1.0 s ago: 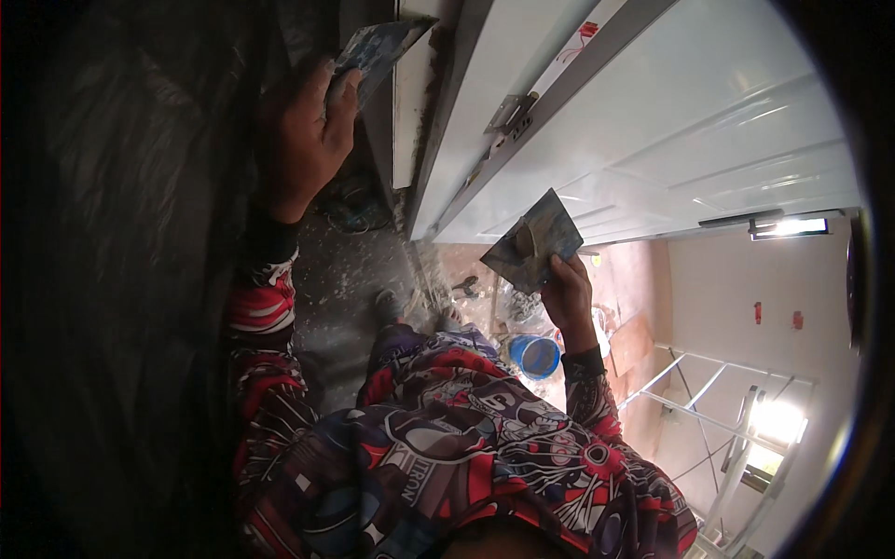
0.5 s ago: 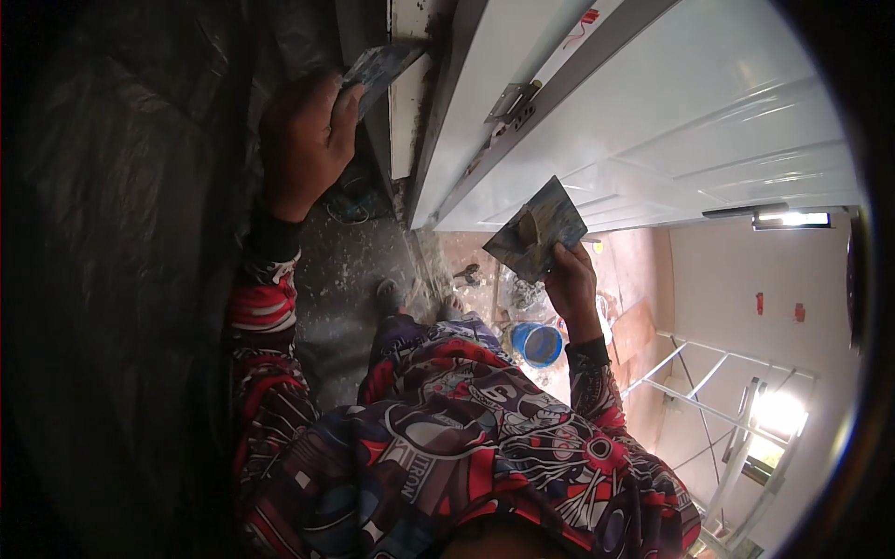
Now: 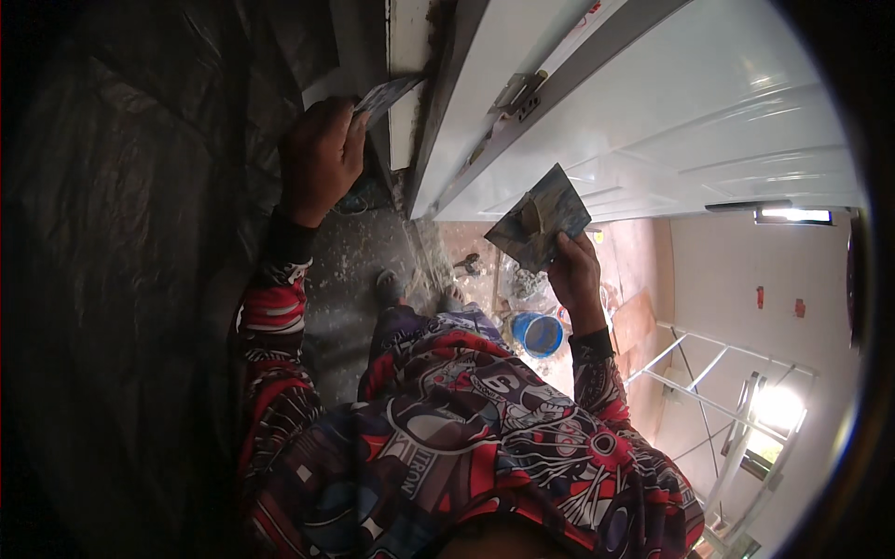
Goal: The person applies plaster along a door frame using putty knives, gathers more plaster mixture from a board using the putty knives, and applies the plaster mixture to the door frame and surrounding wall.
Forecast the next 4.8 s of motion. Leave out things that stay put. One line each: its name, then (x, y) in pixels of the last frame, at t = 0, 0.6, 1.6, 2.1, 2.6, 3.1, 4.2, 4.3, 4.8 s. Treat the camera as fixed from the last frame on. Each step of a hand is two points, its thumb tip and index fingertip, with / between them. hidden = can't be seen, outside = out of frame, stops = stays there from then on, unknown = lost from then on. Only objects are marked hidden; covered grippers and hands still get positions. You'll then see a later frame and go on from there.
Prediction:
bluish metal putty blade: (386, 95) (404, 163) (476, 246) (419, 64) (415, 59) (430, 71) (402, 69) (407, 64) (427, 40)
left hand: (364, 117)/(353, 115) (391, 176)/(380, 177) (468, 261)/(490, 244) (398, 125)/(392, 94) (430, 114)/(424, 66) (426, 129)/(435, 82) (386, 141)/(379, 105) (376, 129)/(365, 83) (430, 95)/(444, 39)
right hand: (562, 236)/(553, 216) (561, 237)/(551, 218) (555, 221)/(542, 210) (581, 238)/(572, 226) (569, 243)/(561, 226) (562, 243)/(561, 226) (557, 250)/(561, 235) (560, 250)/(562, 234) (566, 242)/(561, 229)

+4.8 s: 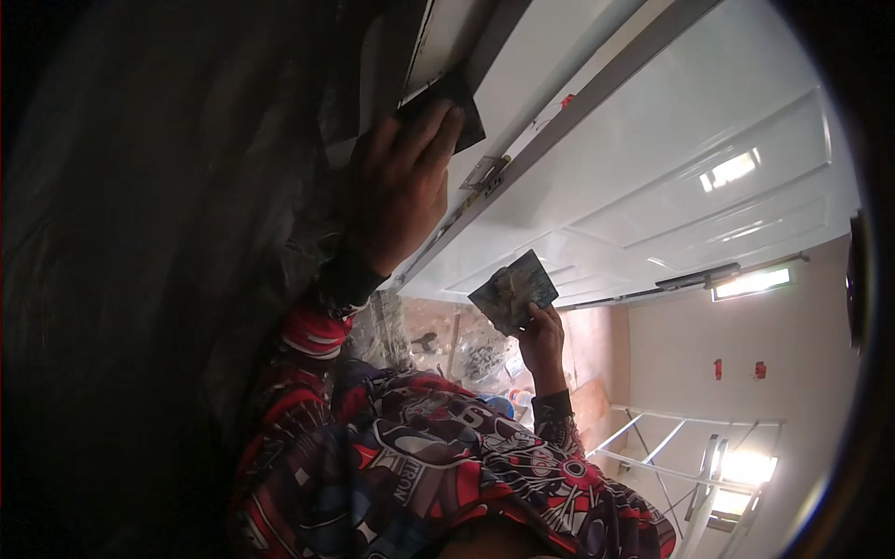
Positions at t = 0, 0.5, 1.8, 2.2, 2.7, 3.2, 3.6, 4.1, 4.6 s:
bluish metal putty blade: (445, 115) (429, 157) (413, 169) (429, 130) (428, 145) (443, 119) (433, 119) (442, 139) (429, 220)
dark square putty blade with plaster lump: (513, 292) (515, 290) (513, 294) (515, 295) (508, 290) (516, 292) (513, 292) (516, 295) (486, 262)
left hand: (437, 159)/(459, 116) (423, 197)/(445, 155) (400, 209)/(399, 191) (416, 166)/(416, 157) (419, 183)/(424, 167) (448, 151)/(446, 140) (420, 151)/(416, 149) (415, 152)/(418, 145) (409, 242)/(412, 232)
right hand: (527, 309)/(524, 297) (534, 305)/(526, 293) (531, 310)/(523, 295) (529, 314)/(524, 300) (526, 307)/(519, 293) (530, 310)/(525, 296) (522, 315)/(523, 300) (530, 312)/(526, 297) (505, 283)/(498, 261)

